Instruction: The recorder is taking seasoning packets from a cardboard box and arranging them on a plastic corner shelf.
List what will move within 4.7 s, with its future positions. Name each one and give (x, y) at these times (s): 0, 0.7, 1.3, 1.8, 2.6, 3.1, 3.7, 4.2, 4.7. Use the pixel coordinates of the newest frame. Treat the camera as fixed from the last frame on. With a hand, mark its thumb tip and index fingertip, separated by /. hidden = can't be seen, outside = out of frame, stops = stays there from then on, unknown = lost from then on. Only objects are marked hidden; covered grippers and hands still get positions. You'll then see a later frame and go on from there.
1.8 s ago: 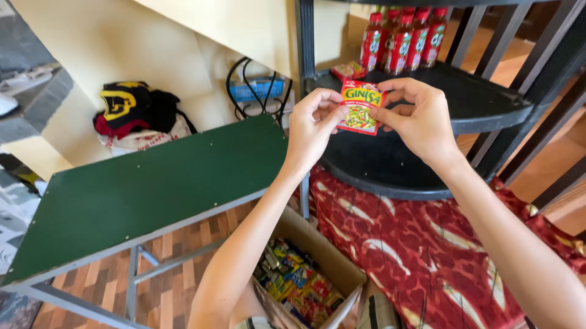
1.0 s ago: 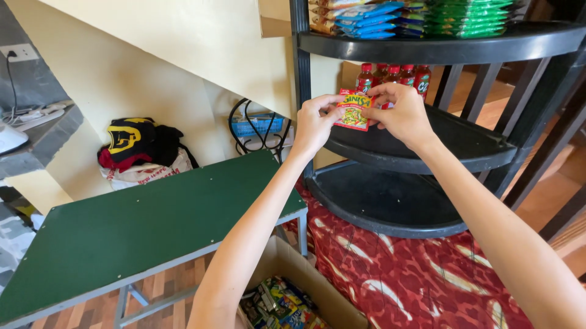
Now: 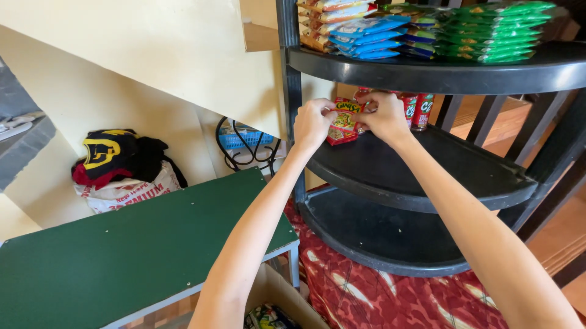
red and yellow Ginisa seasoning packet: (345, 115) (335, 124) (337, 126) (336, 127) (353, 139) hidden hidden hidden hidden
left hand: (335, 113)/(334, 106) (326, 118)/(329, 115) (323, 122)/(331, 117) (326, 116)/(330, 113) (337, 197)/(336, 194) (302, 271)/(302, 267) (301, 298)/(303, 297) (304, 317)/(304, 316) (302, 321)/(302, 318)
right hand: (353, 117)/(357, 102) (353, 128)/(348, 122) (351, 133)/(348, 127) (354, 132)/(348, 126) (342, 205)/(343, 200) (307, 278)/(306, 273) (304, 302)/(304, 298) (312, 325)/(310, 317) outside

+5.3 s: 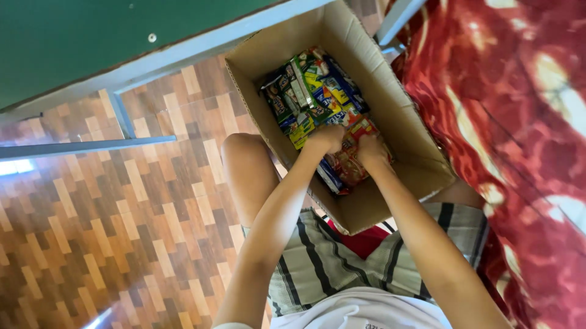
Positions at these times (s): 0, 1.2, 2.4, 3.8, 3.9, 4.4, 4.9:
red and yellow Ginisa seasoning packet: (352, 140) (369, 155) (369, 157) (368, 172) (366, 170) (371, 160) (371, 158)
left hand: (334, 145)/(338, 141) (367, 152)/(369, 146) (365, 156)/(351, 130) (367, 153)/(365, 155) (367, 152)/(361, 156) (365, 161)/(359, 139) (364, 165)/(369, 144)
right hand: (365, 149)/(364, 145) (380, 161)/(377, 147) (381, 158)/(397, 134) (378, 161)/(372, 156) (377, 161)/(370, 156) (378, 169)/(396, 138) (377, 168)/(385, 141)

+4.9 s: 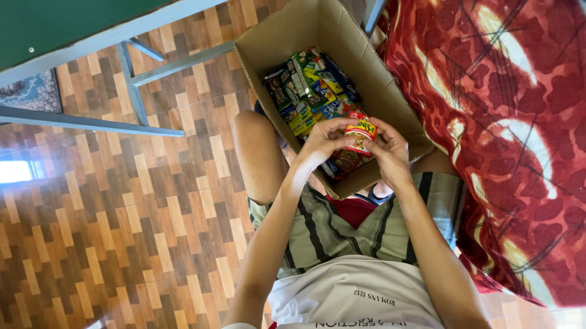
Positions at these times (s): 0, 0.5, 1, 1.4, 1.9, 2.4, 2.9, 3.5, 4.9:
red and yellow Ginisa seasoning packet: (360, 134) (354, 138) (353, 138) (358, 136) (363, 138) (403, 150) hidden hidden outside
left hand: (354, 140)/(357, 122) (346, 123)/(337, 117) (349, 124)/(341, 117) (351, 140)/(352, 125) (350, 143)/(354, 122) (372, 143)/(380, 115) outside unknown
right hand: (365, 143)/(371, 120) (359, 145)/(363, 121) (358, 146)/(363, 122) (362, 143)/(369, 121) (371, 145)/(377, 122) (413, 152)/(424, 120) outside unknown

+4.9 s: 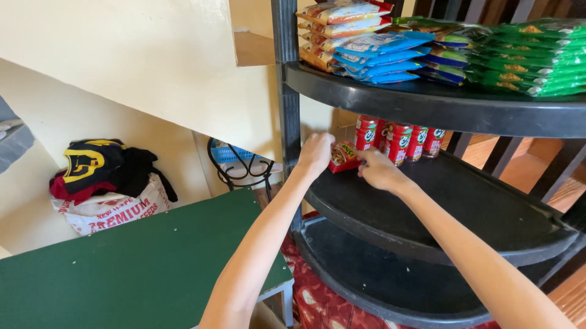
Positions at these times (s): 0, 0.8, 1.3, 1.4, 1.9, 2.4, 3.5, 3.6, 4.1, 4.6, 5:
left hand: (326, 145)/(331, 146) (328, 143)/(334, 142) (347, 164)/(348, 160) (350, 183)/(349, 178) (334, 286)/(331, 280) (320, 325)/(317, 315) outside outside outside outside (307, 327)/(303, 307)
right hand: (363, 166)/(355, 150) (363, 169)/(358, 151) (357, 173)/(357, 165) (357, 184)/(359, 176) (341, 286)/(341, 279) (326, 322)/(327, 316) outside/(316, 328) outside outside outside outside

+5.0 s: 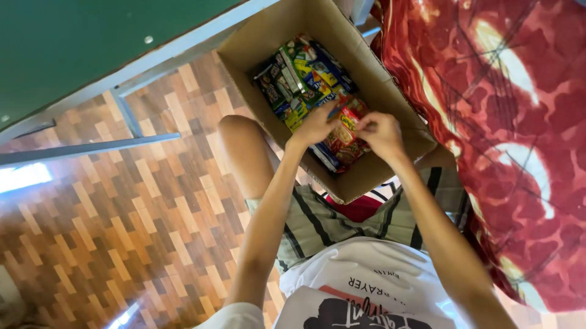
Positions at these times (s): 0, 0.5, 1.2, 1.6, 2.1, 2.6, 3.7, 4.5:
red and yellow Ginisa seasoning packet: (347, 125) (363, 176) (362, 189) (365, 194) (377, 194) (372, 189) (371, 194) (373, 188)
left hand: (340, 121)/(338, 99) (372, 190)/(363, 183) (355, 175)/(351, 181) (356, 181)/(347, 189) (380, 209)/(371, 199) (376, 199)/(368, 189) (367, 190)/(353, 162) (363, 199)/(363, 176)
right hand: (357, 133)/(360, 128) (364, 176)/(358, 175) (370, 189)/(364, 185) (375, 189)/(367, 187) (387, 179)/(378, 177) (390, 176)/(376, 173) (377, 194)/(371, 180) (382, 199)/(383, 174)

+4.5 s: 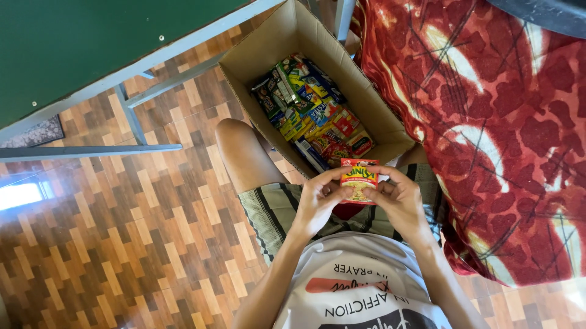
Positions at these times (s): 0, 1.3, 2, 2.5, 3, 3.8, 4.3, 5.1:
red and yellow Ginisa seasoning packet: (359, 181) (363, 184) (399, 144) outside hidden outside outside outside
left hand: (351, 191)/(350, 171) (353, 191)/(353, 169) (371, 148)/(370, 129) outside unknown
right hand: (367, 191)/(368, 169) (371, 194)/(375, 170) (412, 156)/(421, 122) outside unknown

